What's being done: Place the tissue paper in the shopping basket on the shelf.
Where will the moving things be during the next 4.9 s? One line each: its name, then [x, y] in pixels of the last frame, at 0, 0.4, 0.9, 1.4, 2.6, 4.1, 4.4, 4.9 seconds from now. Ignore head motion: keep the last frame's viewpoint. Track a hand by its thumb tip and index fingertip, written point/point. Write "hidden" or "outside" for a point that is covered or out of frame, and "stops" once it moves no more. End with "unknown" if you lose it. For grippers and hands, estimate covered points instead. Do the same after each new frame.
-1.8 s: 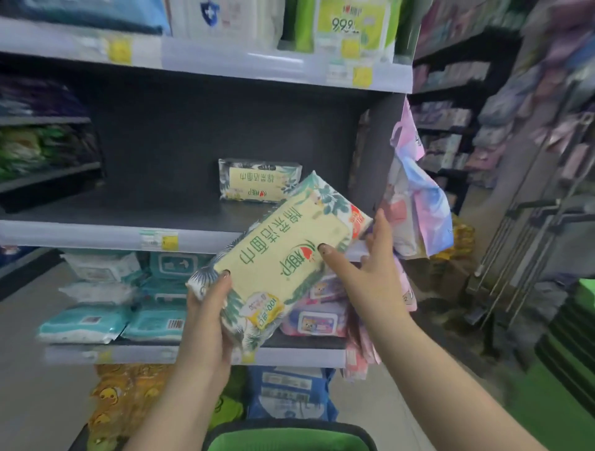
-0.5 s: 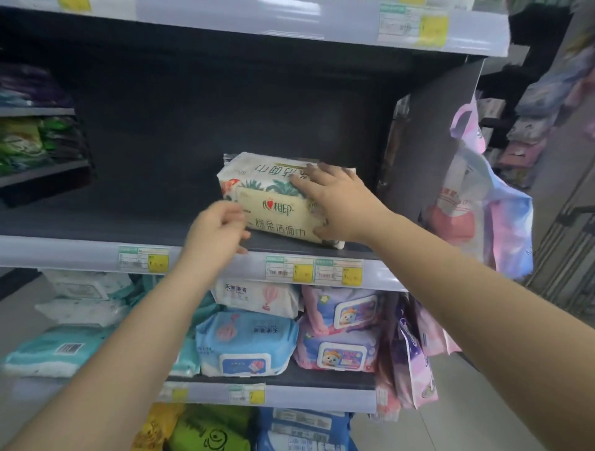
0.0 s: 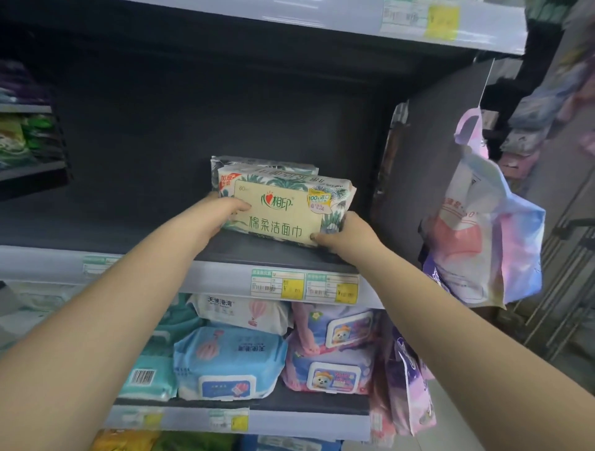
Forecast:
cream leaf-print tissue pack: [284, 206] [269, 142] [264, 138] [265, 138] hidden [264, 135] stops
pink and blue tissue pack: hidden [248, 314] hidden hidden hidden outside outside [423, 155]
left hand: [249, 211]/[246, 203] [230, 153]/[220, 125] [233, 167]/[209, 127] [259, 179]/[232, 138] outside outside outside/[228, 382] [329, 254]/[326, 213]
right hand: [308, 236]/[324, 223] [313, 168]/[332, 154] [314, 165]/[320, 137] [306, 159]/[328, 137] outside outside outside/[489, 408] [506, 183]/[496, 69]

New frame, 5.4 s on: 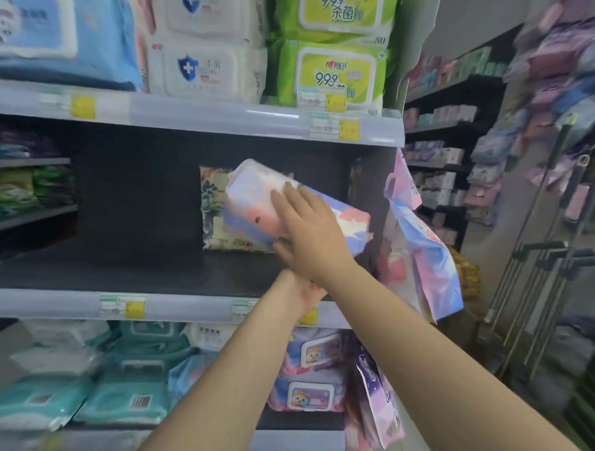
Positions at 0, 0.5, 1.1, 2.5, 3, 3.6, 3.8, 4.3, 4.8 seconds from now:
cream leaf-print tissue pack: [216, 188] [216, 188] [216, 188] [241, 191] [226, 190] stops
cream leaf-print tissue pack: [223, 234] [223, 234] [223, 234] [239, 230] [225, 231] stops
pink and blue tissue pack: [296, 212] [308, 253] [327, 247] [326, 238] [312, 236] stops
left hand: [320, 254]/[319, 237] [279, 248]/[285, 248] [295, 260]/[299, 256] [285, 250]/[279, 228] [272, 242]/[266, 232] [285, 246]/[271, 228] [284, 247]/[270, 229] [283, 246]/[276, 235] [285, 246]/[282, 240]
right hand: [279, 237]/[276, 189] [324, 264]/[311, 237] [351, 266]/[350, 233] [339, 242]/[349, 234] [323, 245]/[343, 232] [322, 251]/[335, 227] [330, 252]/[349, 232] [335, 245]/[340, 241] [337, 246]/[341, 241]

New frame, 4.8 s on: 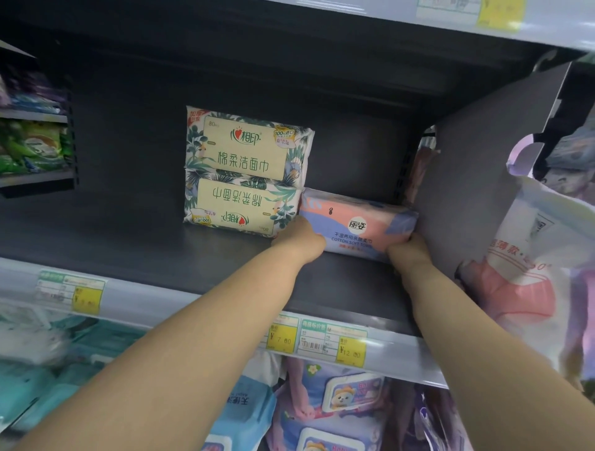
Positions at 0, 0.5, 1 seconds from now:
right hand: [386, 245]/[391, 240] [379, 236]/[387, 227] [376, 243]/[392, 232]

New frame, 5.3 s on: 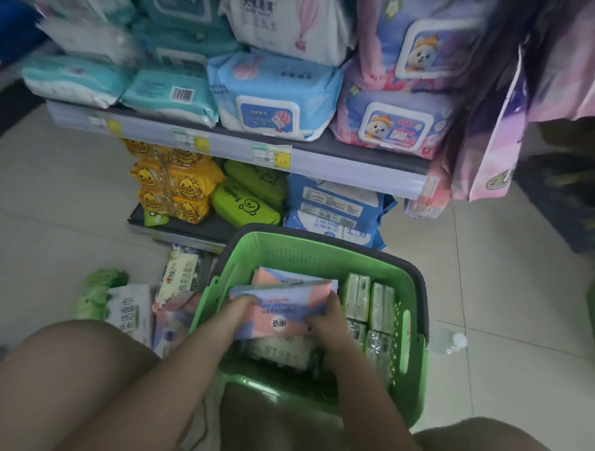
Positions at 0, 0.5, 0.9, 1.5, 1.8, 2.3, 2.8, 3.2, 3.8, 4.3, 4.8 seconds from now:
pink and blue tissue pack: [281, 310] [297, 258] [368, 112] hidden hidden outside outside outside outside outside outside
left hand: [263, 303]/[264, 302] [255, 250]/[266, 263] [289, 203]/[282, 185] outside unknown
right hand: [295, 316]/[313, 290] [323, 240]/[367, 214] unknown

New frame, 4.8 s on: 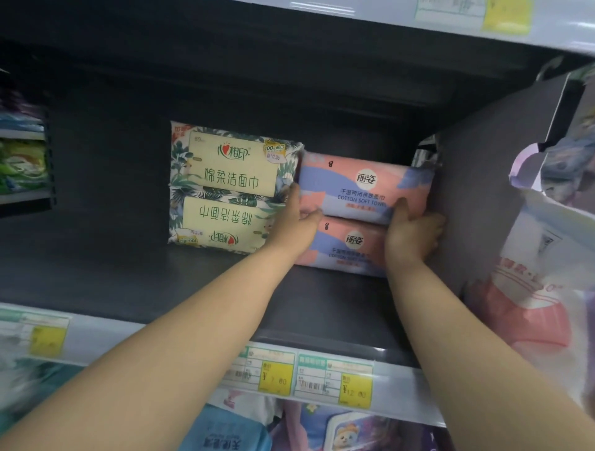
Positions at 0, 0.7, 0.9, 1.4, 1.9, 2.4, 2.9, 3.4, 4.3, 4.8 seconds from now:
left hand: [318, 209]/[295, 181] [314, 206]/[299, 188] [321, 208]/[299, 185] [311, 215]/[306, 189] [314, 212]/[303, 191] [314, 211]/[301, 183] [322, 222]/[300, 182] [317, 215]/[300, 184] [314, 212]/[301, 191] [342, 239]/[320, 193]
right hand: [404, 200]/[423, 217] [412, 213]/[429, 202] [410, 216]/[426, 209] [406, 219]/[414, 202] [394, 210]/[416, 197] [391, 208]/[422, 198] [374, 213]/[422, 202] [371, 214]/[422, 205] [377, 214]/[423, 213] [382, 214]/[421, 226]

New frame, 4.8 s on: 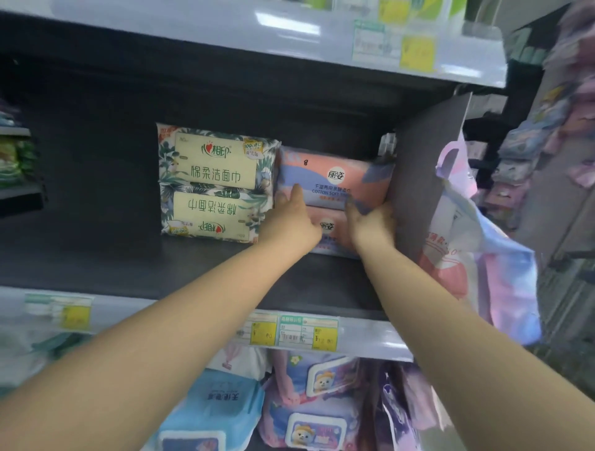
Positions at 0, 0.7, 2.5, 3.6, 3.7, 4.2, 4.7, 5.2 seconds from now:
left hand: [314, 223]/[295, 185] outside outside outside outside outside outside outside
right hand: [348, 201]/[381, 210] outside outside outside outside outside outside outside

